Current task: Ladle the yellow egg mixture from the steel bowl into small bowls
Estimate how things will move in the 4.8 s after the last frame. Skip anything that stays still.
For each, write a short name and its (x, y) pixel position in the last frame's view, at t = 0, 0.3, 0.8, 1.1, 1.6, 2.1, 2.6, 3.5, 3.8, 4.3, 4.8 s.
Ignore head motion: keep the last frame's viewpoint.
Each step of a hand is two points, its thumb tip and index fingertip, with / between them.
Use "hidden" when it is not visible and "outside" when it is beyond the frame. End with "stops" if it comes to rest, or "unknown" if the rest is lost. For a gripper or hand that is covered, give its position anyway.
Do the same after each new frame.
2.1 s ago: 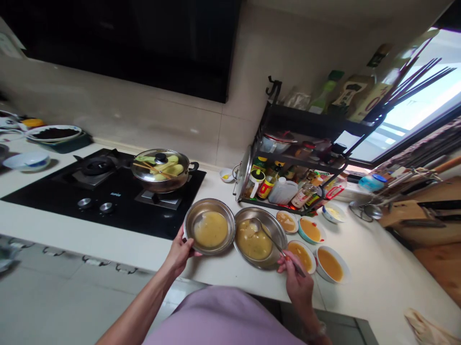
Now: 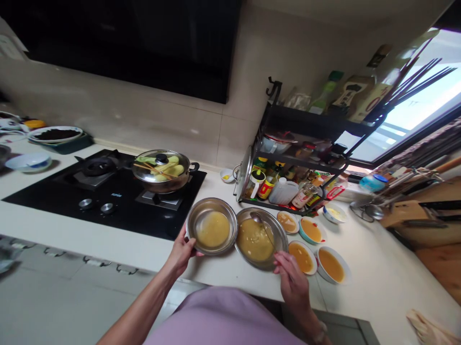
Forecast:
steel ladle: (269, 237) (244, 235) (249, 241) (251, 242) (278, 244) (249, 241) (249, 243) (279, 242) (270, 237) (249, 245) (257, 242)
right hand: (281, 266)/(274, 257) (260, 256)/(253, 249) (266, 245)/(263, 243) (271, 245)/(269, 243) (293, 255)/(290, 250) (267, 262)/(260, 254) (268, 247)/(265, 245) (293, 252)/(291, 247) (281, 267)/(274, 260) (265, 251)/(261, 247) (277, 244)/(274, 243)

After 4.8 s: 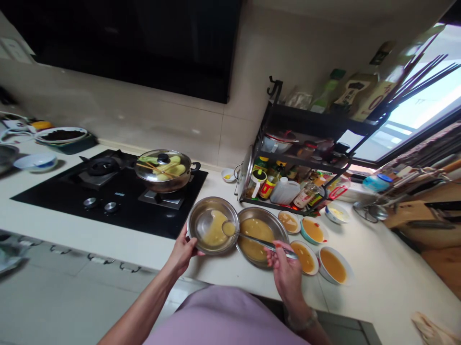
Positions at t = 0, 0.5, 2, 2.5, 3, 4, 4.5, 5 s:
steel ladle: (258, 241) (276, 244) (259, 242) (273, 240) (245, 246) (271, 238) (271, 236) (254, 235)
right hand: (277, 243)/(274, 243) (289, 257)/(286, 252) (279, 247)/(277, 244) (285, 262)/(283, 254) (262, 255)/(257, 251) (289, 245)/(288, 243) (282, 261)/(278, 254) (271, 259)/(265, 251)

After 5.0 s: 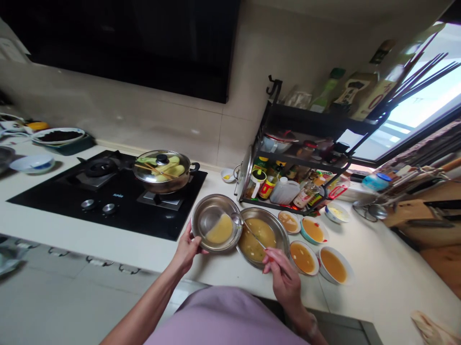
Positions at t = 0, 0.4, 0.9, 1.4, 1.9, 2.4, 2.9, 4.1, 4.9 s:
steel ladle: (254, 237) (253, 242) (271, 239) (276, 244) (275, 244) (257, 236) (246, 239) (275, 243) (251, 245)
right hand: (272, 260)/(265, 253) (268, 250)/(264, 246) (289, 247)/(287, 245) (288, 260)/(284, 254) (294, 253)/(294, 251) (272, 253)/(267, 247) (260, 246)/(256, 242) (289, 265)/(283, 257) (268, 249)/(265, 247)

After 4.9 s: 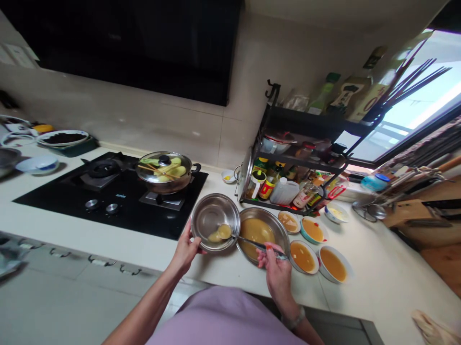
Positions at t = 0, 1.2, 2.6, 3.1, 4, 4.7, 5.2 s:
steel ladle: (251, 242) (256, 239) (279, 241) (253, 242) (273, 239) (304, 262) (341, 274)
left hand: (203, 238)/(193, 215) (205, 238)/(195, 213) (207, 235)/(196, 212) (211, 237)/(200, 212) (206, 236)/(197, 214) (204, 236)/(198, 223) (207, 239)/(201, 233)
right hand: (268, 246)/(265, 245) (272, 264)/(266, 254) (294, 251)/(292, 247) (271, 266)/(261, 258) (292, 244)/(290, 242) (310, 274)/(303, 263) (360, 293)/(352, 287)

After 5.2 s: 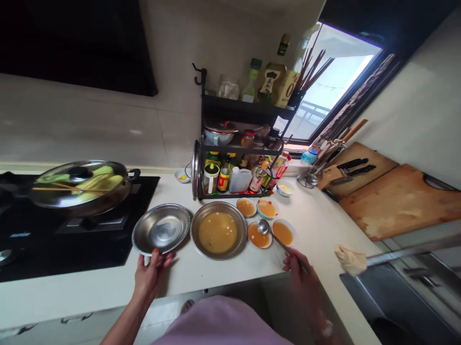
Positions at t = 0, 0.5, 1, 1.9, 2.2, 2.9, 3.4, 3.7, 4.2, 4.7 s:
steel ladle: (280, 243) (288, 245) (292, 239) (286, 242) (284, 242) (282, 235) (274, 231) (286, 242) (291, 241) (287, 232)
left hand: (159, 251)/(152, 246) (177, 258)/(170, 254) (179, 258)/(175, 256) (179, 258)/(176, 257) (184, 260)/(182, 258) stops
right hand: (292, 255)/(289, 250) (305, 246)/(300, 246) (307, 239)/(302, 238) (299, 254)/(292, 249) (301, 244)/(295, 242) (297, 233)/(292, 232) (292, 249)/(287, 244) (299, 252)/(292, 247) (308, 239)/(303, 238) (302, 229)/(297, 229)

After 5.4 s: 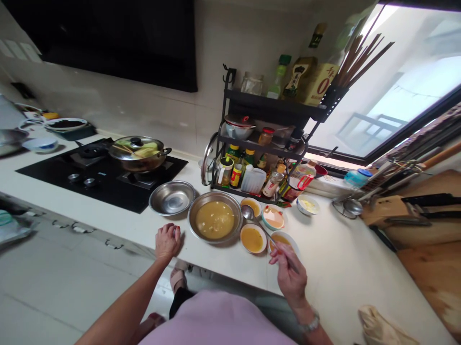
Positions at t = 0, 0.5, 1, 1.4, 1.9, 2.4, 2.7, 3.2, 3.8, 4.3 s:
steel ladle: (264, 231) (275, 252) (282, 250) (276, 236) (248, 222) (280, 241) (277, 251) (282, 249) (262, 229) (267, 229)
left hand: (178, 229)/(178, 228) (178, 229)/(178, 228) (178, 229)/(178, 228) (186, 231)/(189, 234) (200, 229)/(196, 237) (195, 227)/(191, 232) (195, 224)/(190, 230) (197, 228)/(193, 233) stops
right hand: (278, 254)/(275, 247) (291, 261)/(287, 258) (300, 256)/(299, 256) (294, 240)/(292, 241) (259, 240)/(254, 233) (296, 255)/(291, 250) (291, 261)/(287, 258) (302, 255)/(299, 255) (279, 233)/(276, 232) (279, 247)/(275, 241)

